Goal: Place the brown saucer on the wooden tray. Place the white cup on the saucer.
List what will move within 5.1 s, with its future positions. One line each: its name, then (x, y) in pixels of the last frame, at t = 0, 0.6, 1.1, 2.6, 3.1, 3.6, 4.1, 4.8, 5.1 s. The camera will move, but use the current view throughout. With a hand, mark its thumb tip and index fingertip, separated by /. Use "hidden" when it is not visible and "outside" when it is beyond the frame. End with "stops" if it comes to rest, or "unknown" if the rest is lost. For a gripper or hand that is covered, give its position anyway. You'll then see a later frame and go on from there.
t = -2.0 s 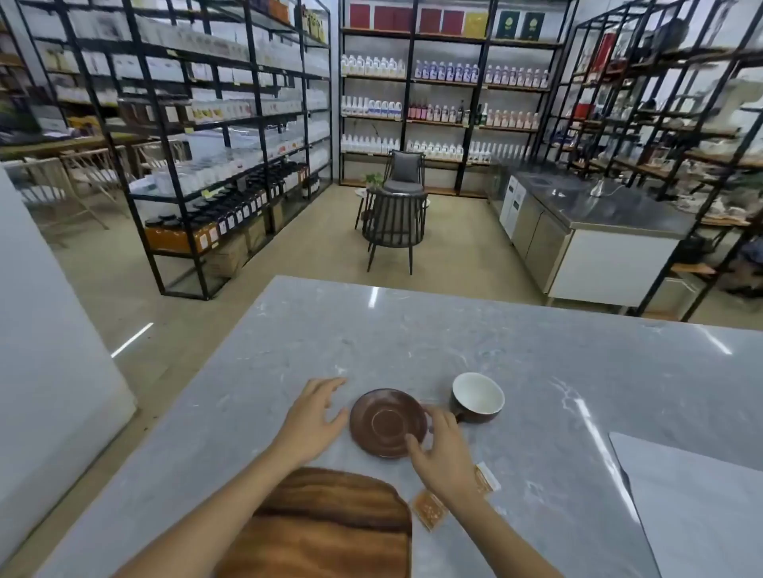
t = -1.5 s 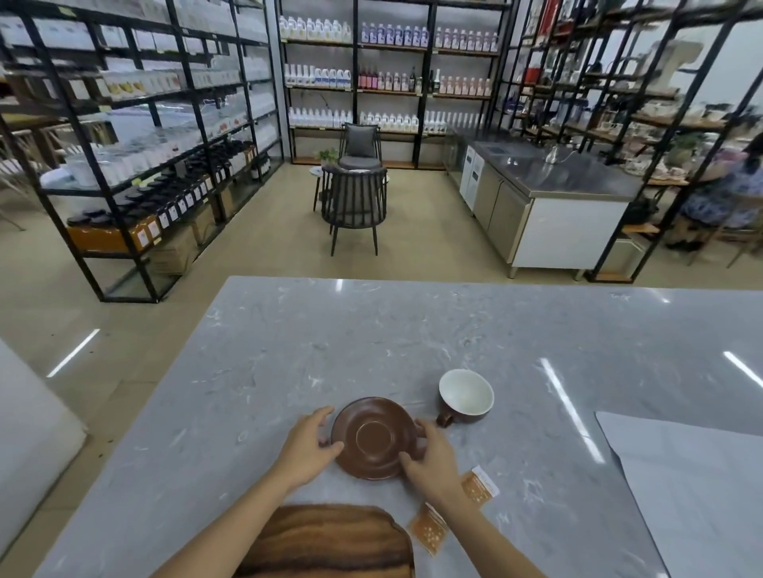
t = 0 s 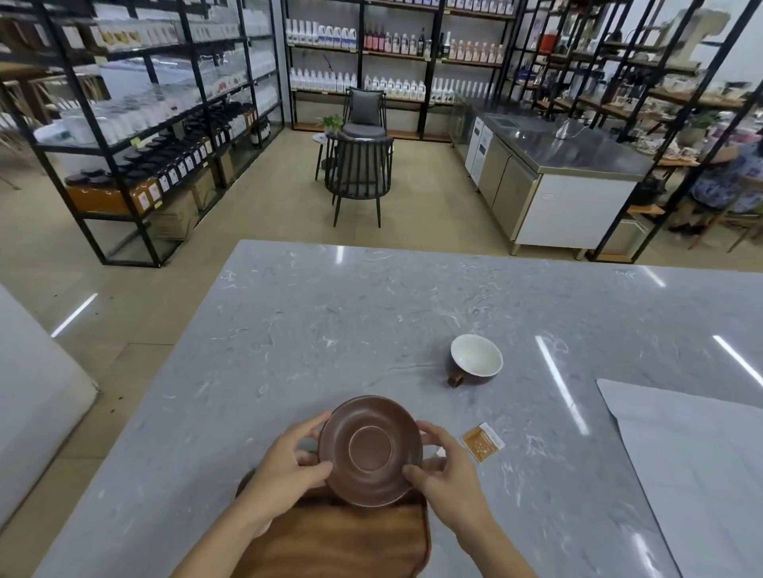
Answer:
brown saucer: (370, 450) (345, 512) stops
white and brown cup: (475, 360) (475, 360) (475, 360) (475, 360) (476, 358) (475, 357) (467, 354) (415, 410) (388, 452)
left hand: (332, 466)/(334, 414) (300, 539)/(292, 485) (307, 555)/(287, 492) (404, 367)/(411, 360) (457, 351)/(461, 338) (458, 356)/(459, 339) (452, 355)/(448, 337) (396, 423)/(389, 393) (365, 476)/(356, 437)
right hand: (409, 473)/(415, 426) (382, 540)/(391, 490) (376, 560)/(395, 503) (478, 407)/(467, 403) (458, 373)/(441, 375) (456, 377)/(446, 376) (454, 381)/(442, 383) (405, 456)/(387, 468) (377, 510)/(358, 529)

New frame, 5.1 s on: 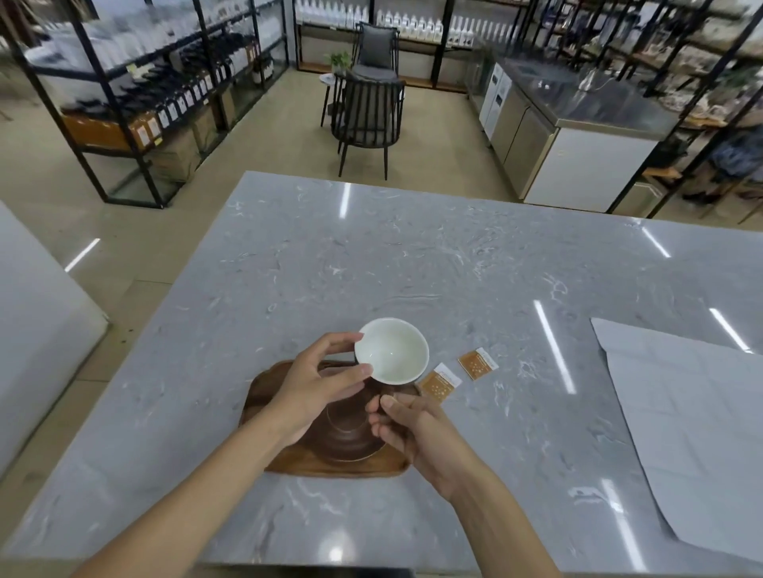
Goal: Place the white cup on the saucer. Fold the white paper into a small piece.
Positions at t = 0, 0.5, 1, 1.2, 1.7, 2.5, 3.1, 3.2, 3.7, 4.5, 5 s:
white and brown cup: (392, 353) (359, 388) (354, 393) (353, 393) (352, 392) (348, 392) (348, 392) (348, 392) (348, 392) (348, 392) hidden
white paper sheet: (689, 423) (689, 423) (689, 423) (689, 423) (689, 423) (689, 423) (689, 423) (689, 423) (689, 423) (631, 413) (611, 394)
left hand: (371, 367)/(363, 337) (337, 410)/(327, 378) (333, 418)/(323, 385) (332, 418)/(317, 378) (333, 422)/(320, 369) (322, 411)/(309, 363) (502, 465)/(506, 421) (546, 490)/(549, 449) (685, 545)/(692, 518) (640, 450)/(645, 454) (611, 325)/(620, 331)
right hand: (380, 396)/(363, 409) (347, 440)/(330, 455) (346, 447)/(326, 458) (355, 438)/(347, 457) (358, 425)/(373, 374) (383, 440)/(399, 395) (542, 490)/(549, 450) (586, 502)/(584, 473) (758, 542)/(744, 522) outside outside

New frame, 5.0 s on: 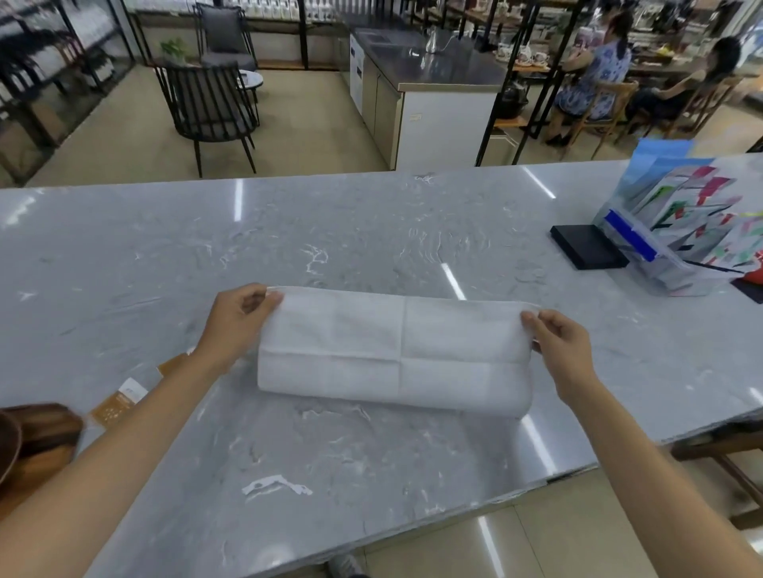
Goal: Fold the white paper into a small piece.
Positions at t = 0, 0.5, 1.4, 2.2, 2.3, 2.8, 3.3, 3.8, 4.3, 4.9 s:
white paper sheet: (398, 353) (394, 384) (386, 380) (382, 370) (382, 370) (385, 367) (400, 361) (389, 351) (384, 347) (382, 341)
left hand: (278, 295)/(282, 299) (306, 298)/(303, 300) (388, 337)/(392, 316) (409, 341)/(399, 314) (401, 347)/(387, 319) (321, 360)/(281, 348) (341, 295)/(328, 276) (476, 434)/(456, 399) (468, 457)/(466, 446) (459, 422)/(454, 408)
right hand: (526, 316)/(527, 329) (501, 319)/(500, 327) (396, 329)/(402, 307) (434, 344)/(434, 315) (441, 348)/(439, 320) (487, 363)/(493, 334) (488, 434)/(485, 392) (522, 410)/(505, 392) (520, 399)/(506, 389) (528, 375)/(516, 366)

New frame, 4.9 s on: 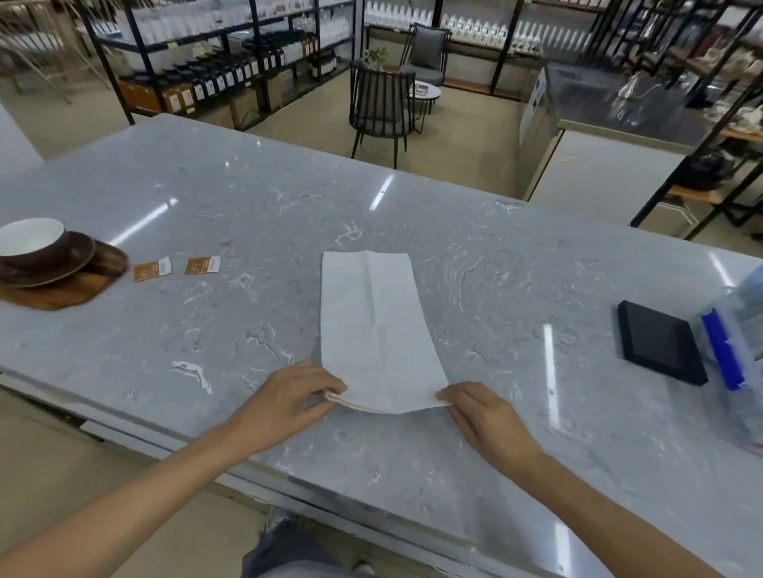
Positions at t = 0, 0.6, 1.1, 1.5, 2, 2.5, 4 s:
white paper sheet: (377, 331) (379, 349) (374, 357) stops
left hand: (336, 398)/(343, 387) (319, 316)/(321, 321) (335, 300)/(327, 311) (343, 308)/(338, 290) (373, 335)/(370, 315) (353, 381)/(352, 347) (352, 328)/(357, 330)
right hand: (457, 413)/(446, 396) (459, 333)/(459, 318) (428, 308)/(429, 307) (415, 312)/(429, 298) (385, 335)/(396, 312) (400, 383)/(410, 353) (434, 364)/(437, 361)

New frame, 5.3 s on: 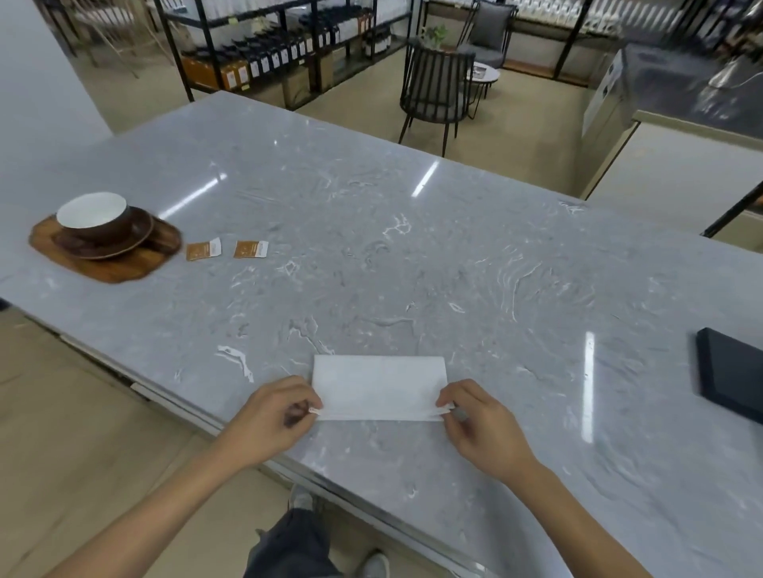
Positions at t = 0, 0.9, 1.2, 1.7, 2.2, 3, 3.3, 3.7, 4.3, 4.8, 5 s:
white paper sheet: (380, 387) (376, 388) (375, 388) (386, 392) (381, 389) (382, 351) (364, 365) (366, 371) (364, 367) (362, 372) (360, 373)
left hand: (311, 417)/(321, 413) (352, 390)/(347, 348) (325, 390)/(321, 349) (394, 363)/(406, 343) (428, 365)/(447, 364) (383, 300)/(392, 296) (344, 337)/(351, 332) (327, 388)/(337, 379) (332, 386)/(345, 370) (341, 373)/(337, 372) (346, 358)/(376, 321)
right hand: (453, 421)/(443, 408) (402, 389)/(398, 366) (430, 389)/(431, 359) (434, 404)/(451, 397) (432, 413)/(446, 399) (432, 320)/(430, 312) (386, 361)/(387, 346) (371, 407)/(370, 395) (373, 398)/(367, 381) (373, 374)/(380, 352) (372, 382)/(395, 336)

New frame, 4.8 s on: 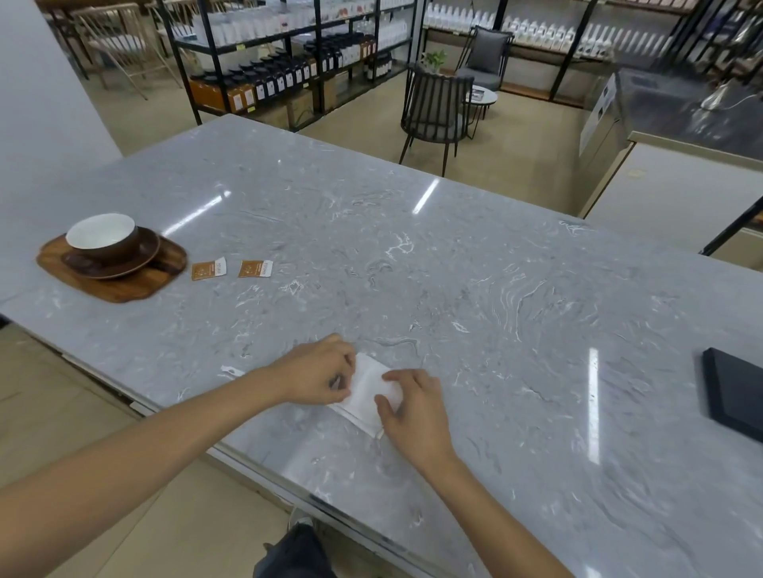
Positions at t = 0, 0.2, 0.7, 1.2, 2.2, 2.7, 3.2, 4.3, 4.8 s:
white paper sheet: (366, 393) (364, 394) (357, 401) (354, 420) (359, 429) (348, 416) (226, 394) outside outside
left hand: (345, 394)/(341, 393) (350, 379)/(380, 341) (342, 388)/(348, 378) (341, 421)/(355, 385) (362, 445)/(395, 417) (360, 401)/(366, 376) (199, 372)/(194, 375) outside outside
right hand: (377, 396)/(384, 373) (376, 404)/(399, 356) (377, 418)/(374, 395) (373, 441)/(362, 396) (369, 460)/(368, 439) (346, 430)/(359, 404) (246, 395)/(258, 380) outside outside

